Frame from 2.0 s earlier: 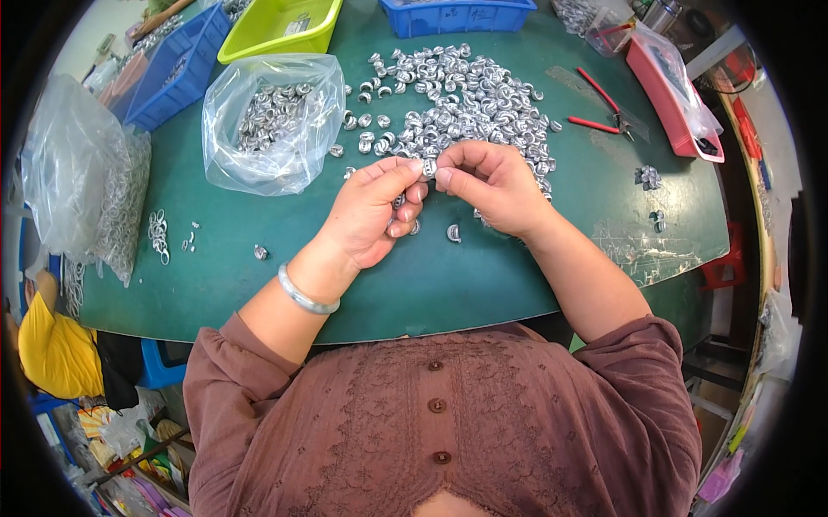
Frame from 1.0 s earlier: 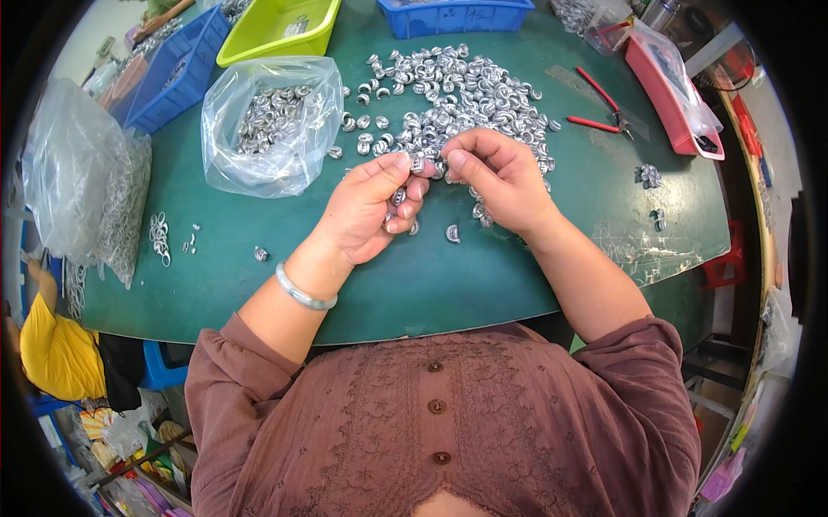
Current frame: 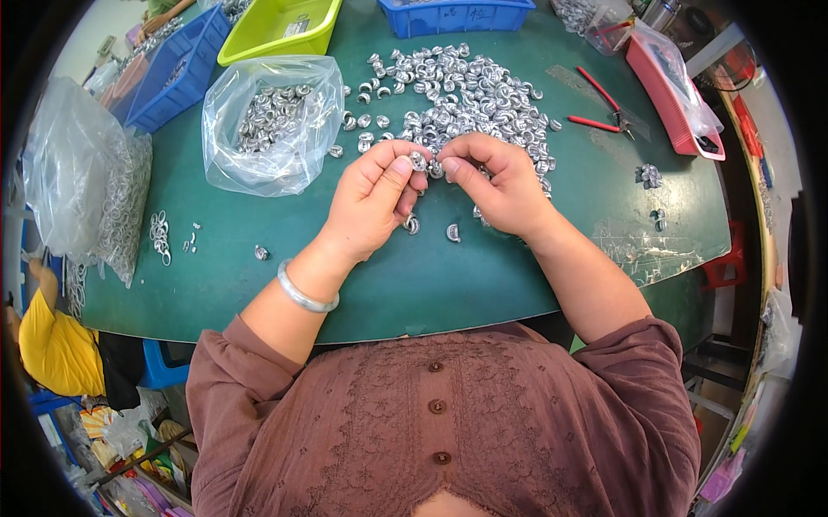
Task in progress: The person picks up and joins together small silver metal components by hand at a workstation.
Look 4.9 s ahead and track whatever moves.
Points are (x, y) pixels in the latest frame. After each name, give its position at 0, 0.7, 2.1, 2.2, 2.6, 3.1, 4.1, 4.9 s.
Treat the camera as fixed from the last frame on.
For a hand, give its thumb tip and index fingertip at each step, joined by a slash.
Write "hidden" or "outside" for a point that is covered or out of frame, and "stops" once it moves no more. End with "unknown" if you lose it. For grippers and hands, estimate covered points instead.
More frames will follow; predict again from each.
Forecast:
round ribbed silver bead: hidden hidden (432, 165) (431, 166) (424, 163) (429, 165) (416, 158) (420, 161)
left hand: (407, 158)/(428, 158) (386, 144)/(400, 149) (423, 175)/(424, 167) (421, 174)/(423, 166) (410, 159)/(413, 173) (413, 160)/(420, 177) (401, 153)/(427, 169) (408, 159)/(424, 151)
right hand: (450, 163)/(445, 162) (433, 190)/(430, 185) (450, 170)/(447, 165) (446, 170)/(443, 164) (441, 177)/(435, 159) (439, 176)/(435, 162) (439, 182)/(429, 151) (450, 173)/(430, 149)

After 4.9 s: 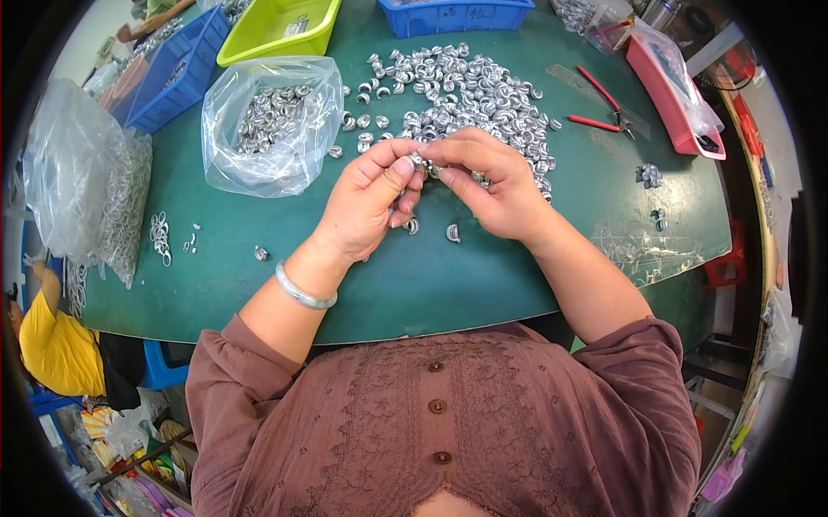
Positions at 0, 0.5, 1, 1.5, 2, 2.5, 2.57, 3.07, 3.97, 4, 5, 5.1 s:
handful of joined silver beads: (395, 203) (388, 182) (394, 198) (390, 184) (389, 184) (390, 191) (390, 191) (387, 186) (397, 209) stops
curved silver metal component: (453, 233) (453, 233) (445, 184) (429, 170) (431, 176) (436, 171) (436, 171) (434, 169) (429, 175) stops
left hand: (407, 159)/(423, 151) (382, 149)/(403, 141) (409, 160)/(422, 166) (429, 175)/(429, 173) (426, 177)/(431, 165) (432, 187)/(432, 173) (432, 186)/(432, 174) (427, 175)/(430, 168) (417, 164)/(423, 178) (418, 166)/(423, 178) (421, 167)/(434, 199) (417, 165)/(433, 197)
right hand: (449, 173)/(429, 150) (467, 233)/(458, 222) (452, 188)/(456, 179) (449, 181)/(450, 171) (445, 186)/(447, 170) (449, 183)/(452, 170) (449, 183)/(452, 170) (445, 180)/(448, 169) (440, 179)/(434, 165) (439, 180)/(433, 166) (441, 172)/(430, 178) (443, 168)/(430, 174)

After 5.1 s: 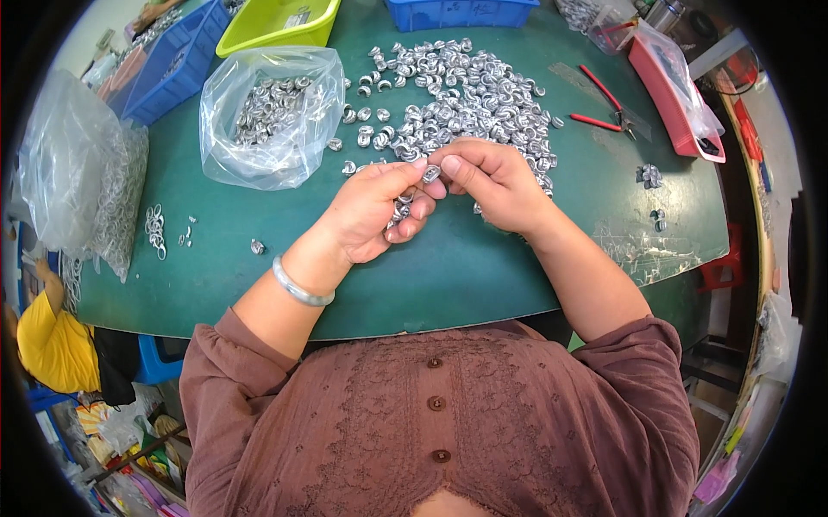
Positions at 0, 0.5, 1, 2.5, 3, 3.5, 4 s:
handful of joined silver beads: (400, 209) (399, 211) (399, 211) (367, 162) (376, 184) (397, 187) (398, 187)
curved silver metal component: hidden hidden hidden (410, 217) (427, 203) (433, 175) (437, 170)
left hand: (418, 159)/(434, 192) (413, 155)/(433, 192) (415, 156)/(439, 193) (349, 120)/(388, 122) (396, 140)/(403, 150) (433, 187)/(427, 183) (428, 184)/(430, 165)
right hand: (446, 162)/(432, 168) (445, 169)/(434, 168) (446, 169)/(435, 173) (427, 219)/(422, 200) (438, 214)/(428, 198) (445, 190)/(436, 159) (449, 185)/(441, 156)

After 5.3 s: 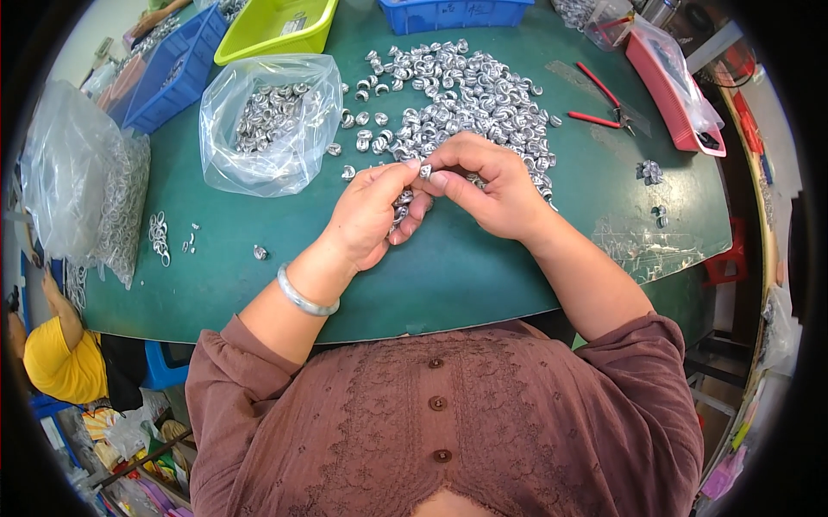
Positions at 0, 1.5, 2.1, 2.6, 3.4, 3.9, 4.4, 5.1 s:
handful of joined silver beads: (401, 207) hidden hidden (392, 202) (390, 202) (379, 181) hidden hidden
curved silver metal component: hidden (425, 203) (425, 203) (425, 203) (425, 203) (425, 206) (434, 173) (429, 178)
left hand: (416, 161)/(435, 190) (413, 158)/(422, 188) (416, 159)/(420, 183) (405, 155)/(420, 174) (405, 154)/(419, 171) (372, 137)/(400, 145) (422, 169)/(427, 181) (423, 169)/(430, 181)
right hand: (437, 179)/(432, 169) (444, 167)/(433, 176) (440, 176)/(435, 176) (448, 168)/(436, 171) (453, 169)/(437, 167) (444, 205)/(435, 203) (442, 184)/(439, 155) (440, 187)/(435, 157)

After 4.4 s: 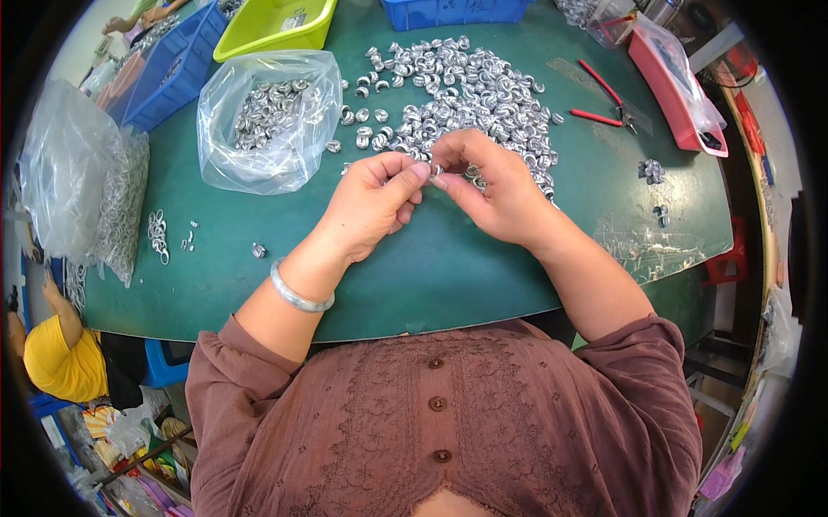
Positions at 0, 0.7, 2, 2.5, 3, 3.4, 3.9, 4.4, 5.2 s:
handful of joined silver beads: hidden hidden (386, 176) (394, 203) (392, 199) (390, 195) (393, 197) (349, 147) (294, 87)
curved silver metal component: (435, 171) (429, 176) (433, 162) (429, 163) (419, 159) (411, 155) (415, 158) (431, 173) hidden
left hand: (422, 166)/(427, 178) (423, 166)/(430, 178) (422, 165)/(428, 163) (415, 157)/(420, 178) (419, 161)/(427, 182) (396, 151)/(424, 167) (401, 153)/(429, 165) (422, 171)/(444, 170) (293, 97)/(292, 80)
right hand: (443, 182)/(439, 152) (440, 185)/(435, 154) (443, 172)/(439, 165) (442, 167)/(436, 174) (439, 181)/(440, 176) (450, 165)/(446, 161) (450, 163)/(447, 159) (454, 160)/(448, 157) (458, 142)/(454, 134)

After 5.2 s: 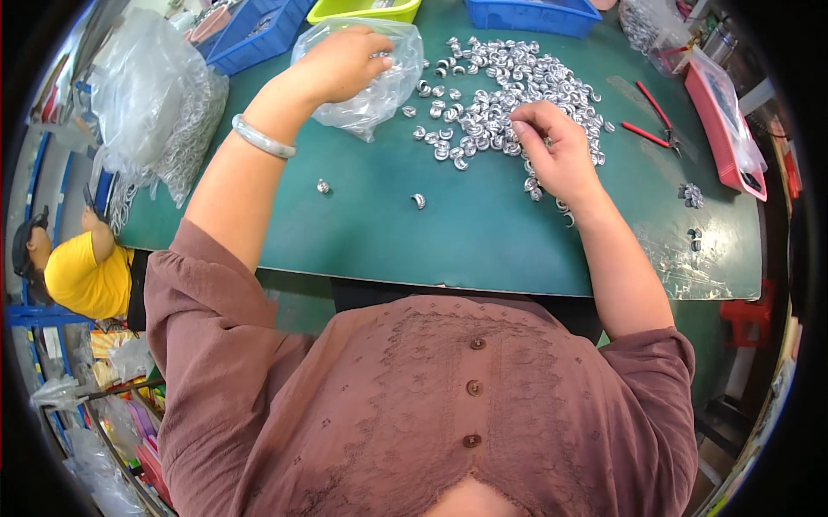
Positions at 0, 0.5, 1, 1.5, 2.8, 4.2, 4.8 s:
pile of silver metal components: (520, 98) (520, 98) (515, 111) (526, 134) (533, 136) (541, 138) (541, 138)
left hand: (381, 63)/(382, 50) (436, 110)/(443, 97) (494, 56)/(476, 35) (506, 103)/(507, 84) (481, 198)/(489, 176) (505, 210)/(510, 199) (507, 191)/(505, 212)
right hand: (519, 126)/(516, 119) (520, 125)/(519, 117) (530, 111)/(545, 82) (532, 138)/(534, 111) (533, 183)/(534, 177) (525, 207)/(521, 198) (525, 194)/(516, 193)

